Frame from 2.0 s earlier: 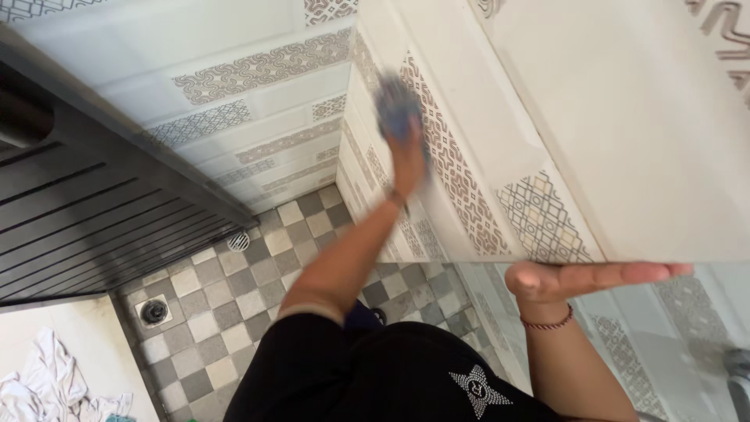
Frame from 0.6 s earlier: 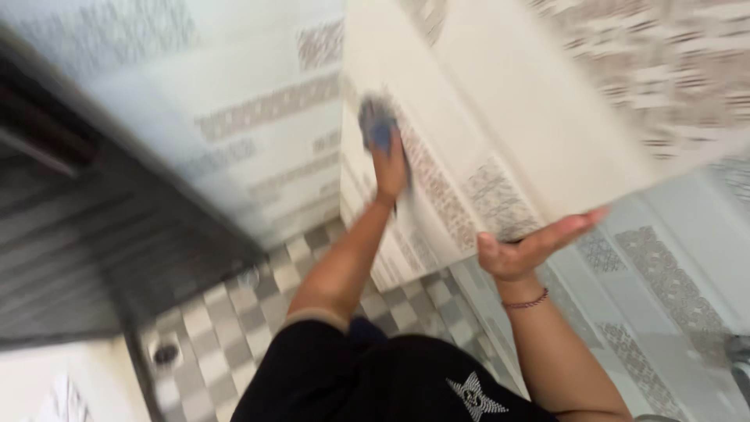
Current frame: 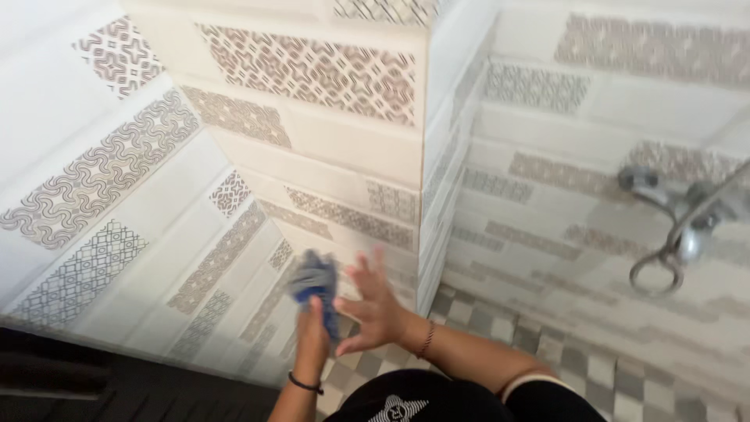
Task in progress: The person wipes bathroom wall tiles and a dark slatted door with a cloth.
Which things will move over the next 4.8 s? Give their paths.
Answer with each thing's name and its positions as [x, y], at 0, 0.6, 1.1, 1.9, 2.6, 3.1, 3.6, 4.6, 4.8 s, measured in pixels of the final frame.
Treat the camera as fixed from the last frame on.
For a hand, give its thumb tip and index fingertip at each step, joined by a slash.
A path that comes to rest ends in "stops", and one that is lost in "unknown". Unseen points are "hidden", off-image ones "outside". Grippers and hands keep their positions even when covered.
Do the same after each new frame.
blue and grey striped cloth: [314, 281] [448, 210] [452, 18] [385, 116] [442, 63] [448, 81] [428, 114] [431, 104] [411, 141]
left hand: [312, 295]/[319, 268] [326, 350]/[315, 280] [380, 234]/[328, 199] [356, 216]/[330, 207] [346, 216]/[325, 202] [339, 215]/[318, 202] [334, 216]/[316, 204] stops
right hand: [345, 346]/[354, 284] [450, 218]/[478, 193] outside [379, 160]/[380, 111] [427, 83]/[439, 41] [427, 97]/[447, 65] [418, 122]/[427, 112] [417, 117]/[442, 80] [399, 155]/[424, 120]

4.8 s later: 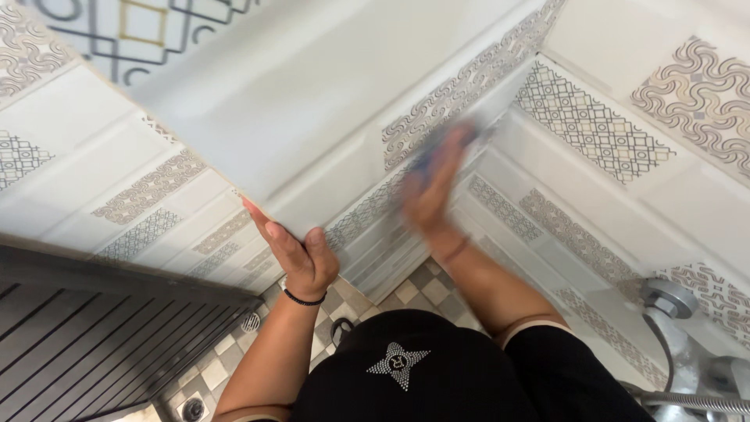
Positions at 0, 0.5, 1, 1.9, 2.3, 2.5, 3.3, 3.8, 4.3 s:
blue and grey striped cloth: [436, 155] [480, 132] [497, 105] [509, 68] [409, 105] outside outside outside hidden
left hand: [310, 226]/[273, 227] [308, 225]/[270, 224] [310, 217]/[270, 214] [359, 247]/[336, 210] [377, 270]/[349, 213] [394, 267]/[368, 200] [361, 190]/[308, 161] [352, 189]/[304, 164] [395, 186]/[355, 156]
right hand: [419, 166]/[457, 135] [456, 143]/[501, 117] [475, 126]/[514, 91] [481, 90]/[526, 38] [390, 165]/[397, 89] [383, 109]/[373, 53] outside outside unknown

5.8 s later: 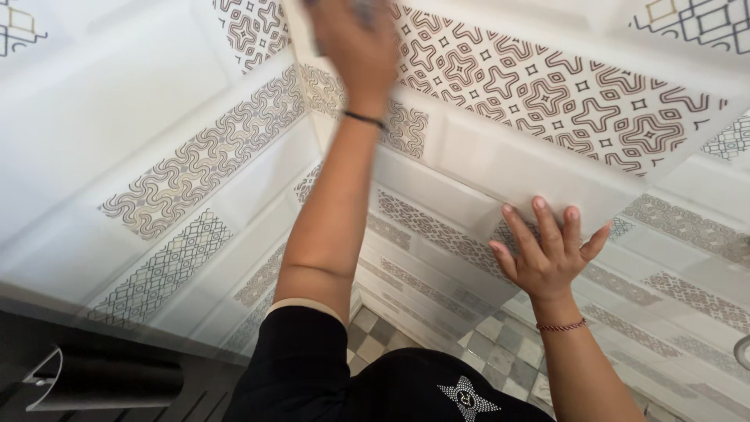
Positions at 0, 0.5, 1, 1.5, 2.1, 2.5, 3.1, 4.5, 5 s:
blue and grey striped cloth: [355, 14] [341, 15] [329, 16] [389, 131] [424, 332] outside outside outside outside
right hand: [492, 240]/[506, 208] [497, 240]/[511, 213] [496, 240]/[509, 217] [506, 243]/[520, 213] [494, 222]/[502, 193] outside/[393, 407] outside outside outside

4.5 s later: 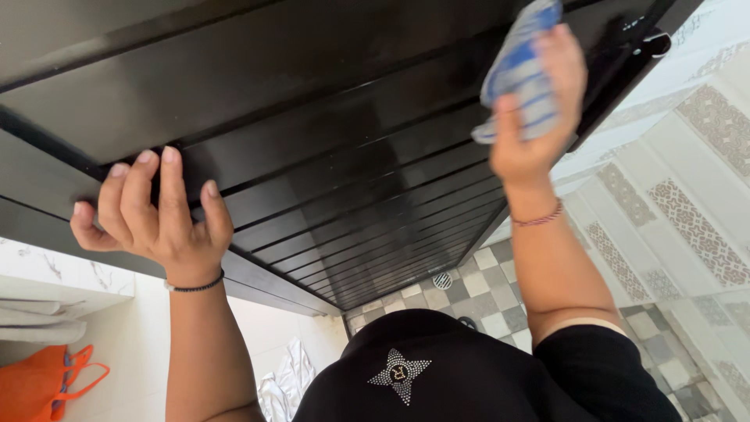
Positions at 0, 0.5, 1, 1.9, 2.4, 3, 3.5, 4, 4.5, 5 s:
blue and grey striped cloth: [521, 76] [270, 136] [417, 64] [526, 2] [205, 165] outside [189, 138] [232, 38] outside [303, 51]
left hand: [204, 187]/[172, 151] [199, 173]/[163, 147] [184, 171]/[142, 142] [193, 174]/[133, 137] [218, 208]/[146, 163] [256, 184]/[187, 140] [245, 224]/[150, 184] [244, 202]/[168, 141] [244, 185]/[173, 136] [244, 191]/[174, 140]
right hand: [506, 98]/[546, 47] [266, 162]/[241, 120] [372, 105]/[401, 36] [488, 18]/outside [196, 178]/[149, 150] outside [188, 152]/[147, 139] [224, 62]/outside outside [271, 104]/[274, 36]

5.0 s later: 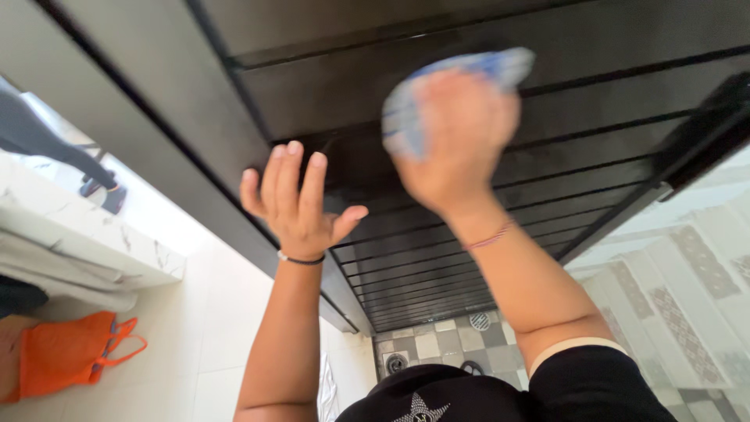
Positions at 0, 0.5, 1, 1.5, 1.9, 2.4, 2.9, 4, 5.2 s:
blue and grey striped cloth: [443, 100] [495, 86] [373, 87] outside outside [474, 118] [385, 69] [336, 99] [676, 76]
left hand: [362, 206]/[315, 153] [359, 204]/[309, 151] [363, 194]/[322, 142] [364, 208]/[321, 154] [367, 186]/[317, 136] [375, 220]/[328, 148] [366, 232]/[307, 176] [363, 235]/[295, 182] [364, 168]/[306, 120]
right hand: [398, 138]/[428, 86] [437, 110]/[488, 58] [362, 96]/[353, 39] [742, 21]/outside outside [449, 130]/[460, 99] [340, 122]/[362, 57] [321, 131]/[294, 88] [603, 107]/[658, 63]

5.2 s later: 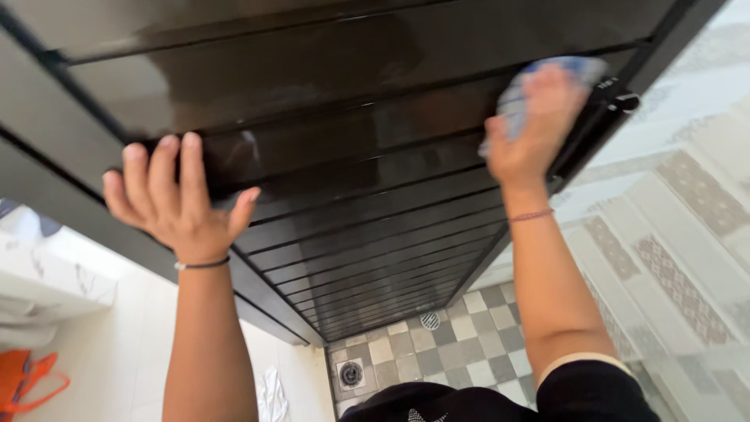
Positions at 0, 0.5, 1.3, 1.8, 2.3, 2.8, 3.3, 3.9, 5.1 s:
blue and grey striped cloth: [539, 96] [501, 112] [561, 112] [590, 87] [237, 142] [268, 171] [546, 117] [284, 188] [601, 98]
left hand: [254, 187]/[189, 140] [251, 183]/[190, 132] [246, 179]/[187, 130] [219, 171]/[184, 128] [195, 192]/[135, 182] [203, 189]/[149, 135] [217, 171]/[152, 133] [221, 186]/[184, 135] [294, 212]/[261, 176]
right hand: [486, 122]/[524, 84] [462, 134]/[494, 94] [532, 110]/[593, 76] [560, 89]/[624, 61] [223, 174]/[193, 137] [254, 200]/[225, 179] [519, 114]/[545, 99] [257, 206]/[235, 176] [593, 87]/[618, 76]

